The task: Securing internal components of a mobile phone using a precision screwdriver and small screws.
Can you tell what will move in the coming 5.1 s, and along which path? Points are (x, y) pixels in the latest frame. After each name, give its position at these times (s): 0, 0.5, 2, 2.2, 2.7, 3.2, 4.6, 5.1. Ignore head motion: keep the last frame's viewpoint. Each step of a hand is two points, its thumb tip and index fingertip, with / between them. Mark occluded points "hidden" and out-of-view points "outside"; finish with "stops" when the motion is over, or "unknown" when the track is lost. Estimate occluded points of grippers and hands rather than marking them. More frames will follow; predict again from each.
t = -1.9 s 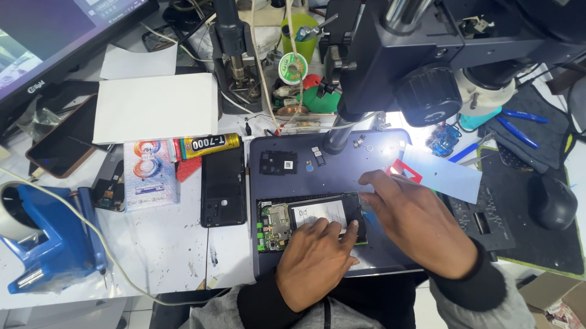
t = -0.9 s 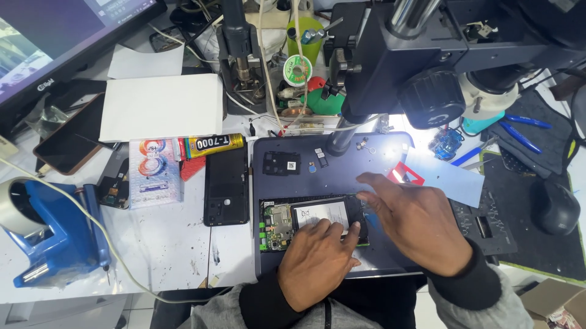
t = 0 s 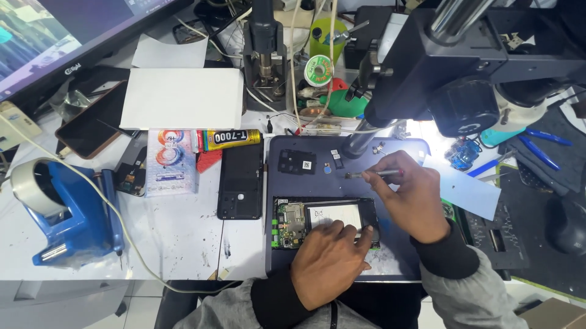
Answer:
silver precision screwdriver with red cap: (375, 174) (381, 184) (424, 170) (448, 165) (443, 161) (351, 188) (297, 176) (374, 179)
left hand: (369, 267)/(368, 227) (367, 268)/(367, 227) (352, 257)/(358, 203) (352, 256)/(356, 203) (296, 174)/(286, 150) (193, 127)/(193, 135) (240, 154)/(238, 161) (325, 190)/(328, 188)
right hand: (366, 175)/(378, 173) (371, 185)/(386, 184) (418, 169)/(432, 165) (441, 161)/(456, 162) (437, 160)/(452, 158) (337, 192)/(345, 185) (294, 178)/(302, 172) (362, 180)/(375, 173)

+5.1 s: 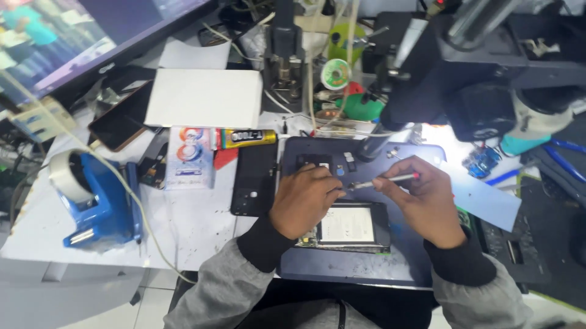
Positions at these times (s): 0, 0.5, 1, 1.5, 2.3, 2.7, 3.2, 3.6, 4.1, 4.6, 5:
silver precision screwdriver with red cap: (383, 181) (405, 168) (406, 188) (405, 193) (406, 201) (420, 211) (412, 221) (403, 212) stops
left hand: (334, 191)/(337, 189) (342, 188)/(335, 187) (358, 187)/(349, 188) (356, 188)/(348, 190) (360, 196)/(357, 198) (379, 244)/(370, 213) (376, 255)/(377, 224) (376, 255)/(376, 222) (338, 192)/(335, 188) (341, 186)/(333, 191) (348, 175)/(334, 182)
right hand: (371, 181)/(384, 175) (393, 168)/(406, 165) (399, 192)/(410, 189) (396, 196)/(406, 192) (401, 208)/(406, 206) (420, 220)/(417, 214) (416, 227)/(416, 227) (405, 217)/(406, 205) (404, 213)/(401, 199) (411, 217)/(400, 190) (409, 219)/(396, 196)

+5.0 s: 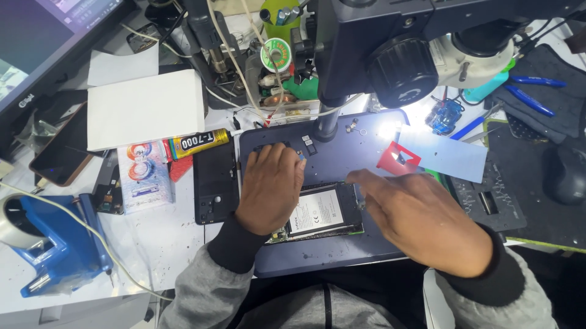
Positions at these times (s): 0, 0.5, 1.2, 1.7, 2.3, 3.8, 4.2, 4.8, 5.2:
silver precision screwdriver with red cap: (360, 192) (374, 186) (361, 192) (351, 198) (323, 198) hidden hidden hidden (421, 171)
left hand: (303, 163)/(293, 171) (290, 165)/(295, 178) (299, 178)/(306, 157) (299, 176)/(305, 170) (298, 175)/(300, 167) unknown
right hand: (368, 198)/(353, 176) (361, 188)/(369, 181) (350, 195)/(366, 192) (341, 202)/(359, 201) (336, 213)/(330, 203) unknown

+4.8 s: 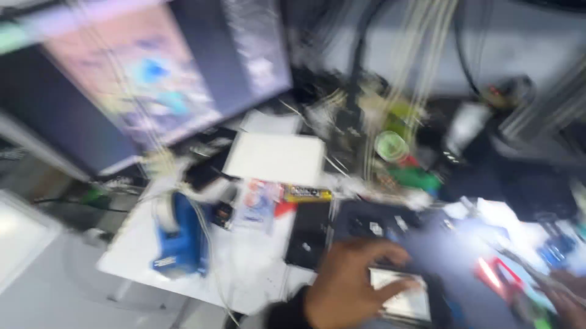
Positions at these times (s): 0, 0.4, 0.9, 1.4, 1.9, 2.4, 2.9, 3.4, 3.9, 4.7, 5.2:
opened phone with exposed battery: (394, 297) (394, 297) (373, 214) (371, 214) (368, 214) (359, 212) (357, 215) (366, 215) (380, 220) (371, 235) (365, 241)
silver precision screwdriver with red cap: hidden (544, 225) (472, 238) (457, 233) (448, 227) (410, 224) (418, 236) (427, 236) (490, 190) (440, 184) (445, 190)
left hand: (405, 272)/(393, 248) (404, 230)/(399, 209) (399, 238)/(412, 232) (400, 236)/(411, 235) (395, 241)/(405, 230) (395, 241)/(399, 235) (408, 231)/(398, 233) (408, 232)/(397, 235) (385, 204)/(384, 184) (358, 259)/(372, 207) (339, 257)/(376, 220)

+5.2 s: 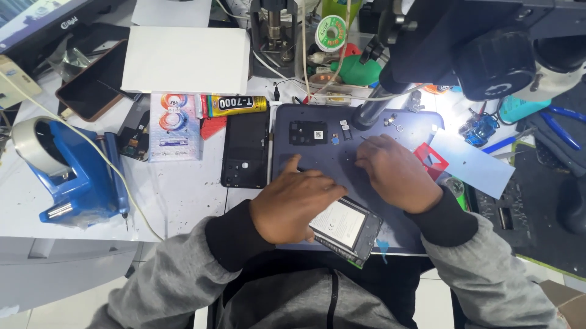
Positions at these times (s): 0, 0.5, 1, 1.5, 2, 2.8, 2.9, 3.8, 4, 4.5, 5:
opened phone with exposed battery: (331, 219) (330, 219) (323, 219) (327, 208) (316, 205) (320, 194) stops
black motherboard cover with QR sticker: (308, 133) (308, 133) (308, 133) (308, 133) (306, 133) (374, 181) (365, 186) (357, 190) (356, 191) stops
left hand: (308, 238)/(342, 197) (321, 254)/(344, 206) (319, 237)/(292, 190) (323, 239)/(334, 174) (322, 240)/(334, 193) (340, 217)/(343, 186) (339, 217)/(344, 187) (337, 217)/(344, 187) (337, 216)/(343, 184) (340, 218)/(343, 189) (339, 218)/(350, 191)
right hand: (363, 160)/(360, 161) (348, 147)/(348, 150) (343, 231)/(341, 209) (351, 159)/(342, 143) (318, 140)/(319, 121) (367, 195)/(369, 156) (365, 199)/(367, 159) (359, 203)/(359, 167) (359, 202)/(360, 166) (356, 204)/(352, 176) (360, 206)/(358, 174)

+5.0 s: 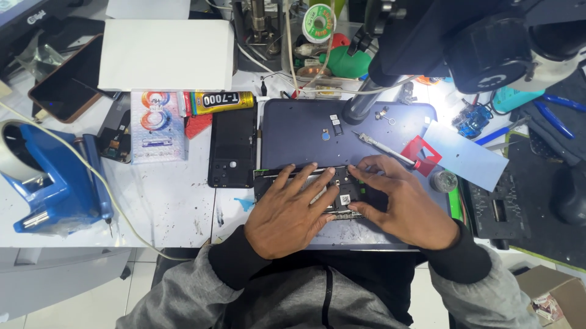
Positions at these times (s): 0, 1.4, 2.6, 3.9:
opened phone with exposed battery: (309, 194) (310, 193) (314, 185) (328, 195)
black motherboard cover with QR sticker: (342, 187) (345, 187) (388, 157) (398, 148)
left hand: (330, 217)/(341, 188) (325, 218)/(345, 201) (332, 206)/(329, 149) (343, 178)/(336, 147)
right hand: (352, 205)/(348, 171) (355, 210)/(349, 165) (388, 182)/(386, 172) (356, 174)/(356, 171)

